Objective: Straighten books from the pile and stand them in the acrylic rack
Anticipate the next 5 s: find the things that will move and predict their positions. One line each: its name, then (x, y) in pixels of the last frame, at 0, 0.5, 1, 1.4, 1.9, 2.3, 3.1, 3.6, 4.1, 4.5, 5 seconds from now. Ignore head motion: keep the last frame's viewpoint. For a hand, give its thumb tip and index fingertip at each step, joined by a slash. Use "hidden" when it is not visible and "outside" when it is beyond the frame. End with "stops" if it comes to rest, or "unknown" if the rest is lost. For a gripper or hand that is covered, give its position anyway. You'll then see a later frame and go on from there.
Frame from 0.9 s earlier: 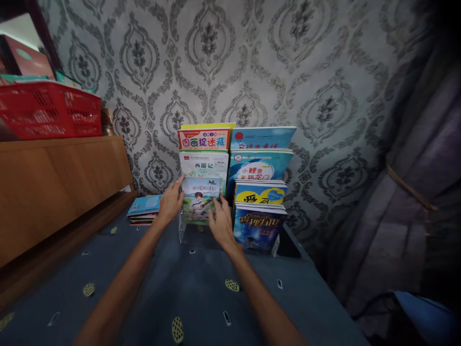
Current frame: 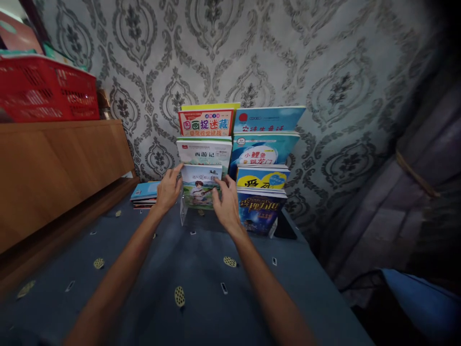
light blue paperback with barcode: (147, 190) (150, 189) (151, 189) (150, 193) (149, 192) (148, 211) (160, 254) (193, 284) (199, 290) (209, 286) (215, 274)
left hand: (181, 177)/(183, 164) (160, 198)/(158, 192) (166, 194)/(161, 189) (160, 204)/(159, 196) (152, 201)/(157, 196) (151, 223)/(156, 220) (153, 276)/(166, 264) (191, 319)/(207, 307) (205, 301)/(215, 285) (214, 266)/(220, 267) (216, 252)/(229, 244)
right hand: (215, 189)/(213, 179) (207, 221)/(196, 215) (201, 264)/(191, 261) (201, 264)/(190, 261) (199, 265)/(189, 264) (199, 267)/(189, 265) (198, 259)/(188, 253) (209, 274)/(200, 267) (222, 300)/(212, 278) (234, 323)/(219, 298) (226, 266)/(217, 249)

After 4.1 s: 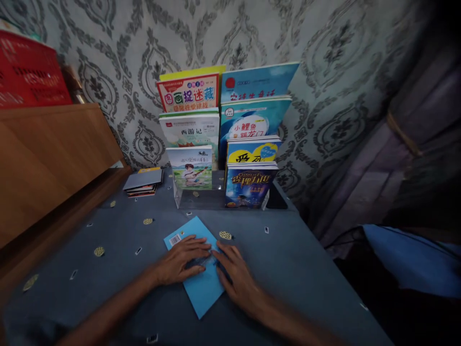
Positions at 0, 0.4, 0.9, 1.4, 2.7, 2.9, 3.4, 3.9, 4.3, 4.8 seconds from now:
light blue paperback with barcode: (197, 262) (205, 258) (211, 247) (215, 250) stops
left hand: (203, 271)/(212, 256) (210, 241)/(216, 241) (212, 228)/(224, 219) (213, 226)/(222, 219) (214, 226)/(222, 220) (216, 225)/(224, 222) stops
right hand: (219, 268)/(210, 251) (231, 285)/(217, 267) (222, 239)/(213, 225) (226, 231)/(220, 219) (229, 232)/(224, 221) (230, 232)/(224, 221) (230, 231)/(223, 220) stops

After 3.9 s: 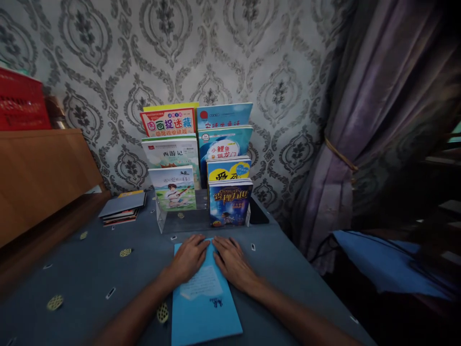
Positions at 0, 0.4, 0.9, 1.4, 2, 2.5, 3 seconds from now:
left hand: (204, 250)/(211, 242) (205, 249)/(211, 242) (204, 249)/(212, 241) (186, 252)/(193, 246) (178, 253)/(183, 249) (178, 253)/(184, 249) (198, 258)/(206, 250)

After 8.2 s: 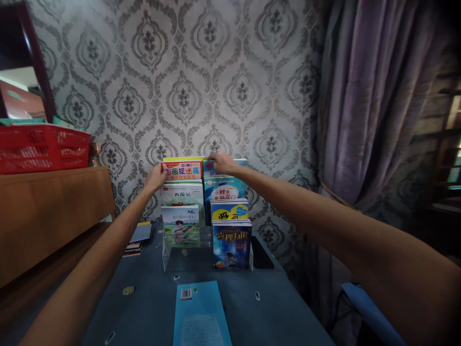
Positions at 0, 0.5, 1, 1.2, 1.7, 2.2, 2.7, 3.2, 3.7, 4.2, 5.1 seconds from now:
light blue paperback with barcode: (201, 322) (201, 322) (201, 322) (201, 322) (201, 322) (201, 322) (201, 322) (204, 326) (187, 326) (179, 313) (184, 307)
left hand: (166, 172)/(167, 168) (165, 173)/(166, 170) (155, 207)/(158, 195) (183, 275)/(196, 265) (190, 294)/(198, 282) (189, 294)/(196, 285) (190, 292)/(194, 286) (198, 306)/(194, 289) (197, 303)/(198, 289) (208, 326)/(201, 291) (201, 309)/(196, 316)
right hand: (213, 164)/(206, 162) (219, 162)/(210, 157) (210, 261)/(194, 259) (201, 294)/(190, 281) (203, 302)/(195, 284) (211, 302)/(204, 286) (212, 301)/(205, 288) (212, 300)/(205, 287) (213, 311)/(207, 299) (217, 311)/(206, 305) (220, 308)/(208, 295)

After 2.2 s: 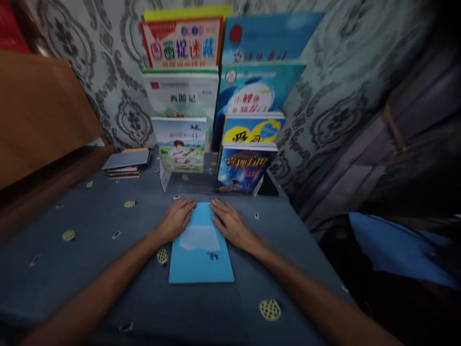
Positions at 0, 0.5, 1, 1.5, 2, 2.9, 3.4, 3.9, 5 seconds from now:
light blue paperback with barcode: (200, 237) (200, 237) (206, 238) (188, 238) (180, 228) (184, 225) (184, 226) (182, 228) (192, 223)
left hand: (191, 210)/(198, 204) (192, 209)/(196, 205) (199, 220)/(196, 207) (199, 218)/(200, 207) (208, 233)/(203, 209) (203, 223)/(197, 226) (203, 223)/(198, 226) (187, 219)/(187, 214) (179, 210)/(173, 211)
right hand: (212, 218)/(206, 206) (213, 217)/(207, 207) (214, 216)/(207, 206) (214, 224)/(208, 215) (218, 226)/(208, 221) (222, 223)/(211, 213) (223, 224)/(213, 208) (215, 233)/(204, 223) (213, 215)/(205, 208)

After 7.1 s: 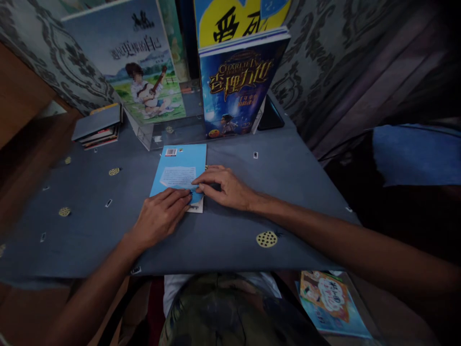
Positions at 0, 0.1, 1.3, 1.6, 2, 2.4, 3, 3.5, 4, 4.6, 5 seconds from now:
light blue paperback with barcode: (179, 177) (179, 177) (178, 177) (182, 177) (186, 180) (188, 182) (190, 176) (190, 175) (187, 177) (184, 180) (190, 175)
left hand: (187, 206)/(194, 200) (187, 206)/(194, 199) (157, 198)/(162, 187) (168, 214)/(169, 202) (191, 234)/(197, 219) (192, 230)/(199, 206) (198, 209)/(197, 201) (199, 208)/(196, 204) (195, 205)/(196, 200) (184, 197)/(184, 185) (166, 176)/(168, 184)
right hand: (198, 186)/(190, 188) (198, 188)/(190, 189) (193, 219)/(197, 218) (206, 214)/(207, 215) (220, 184)/(215, 187) (221, 187)/(217, 188) (215, 198)/(214, 197) (205, 217)/(206, 208) (216, 199)/(204, 190) (216, 192)/(206, 189) (215, 189)/(206, 184)

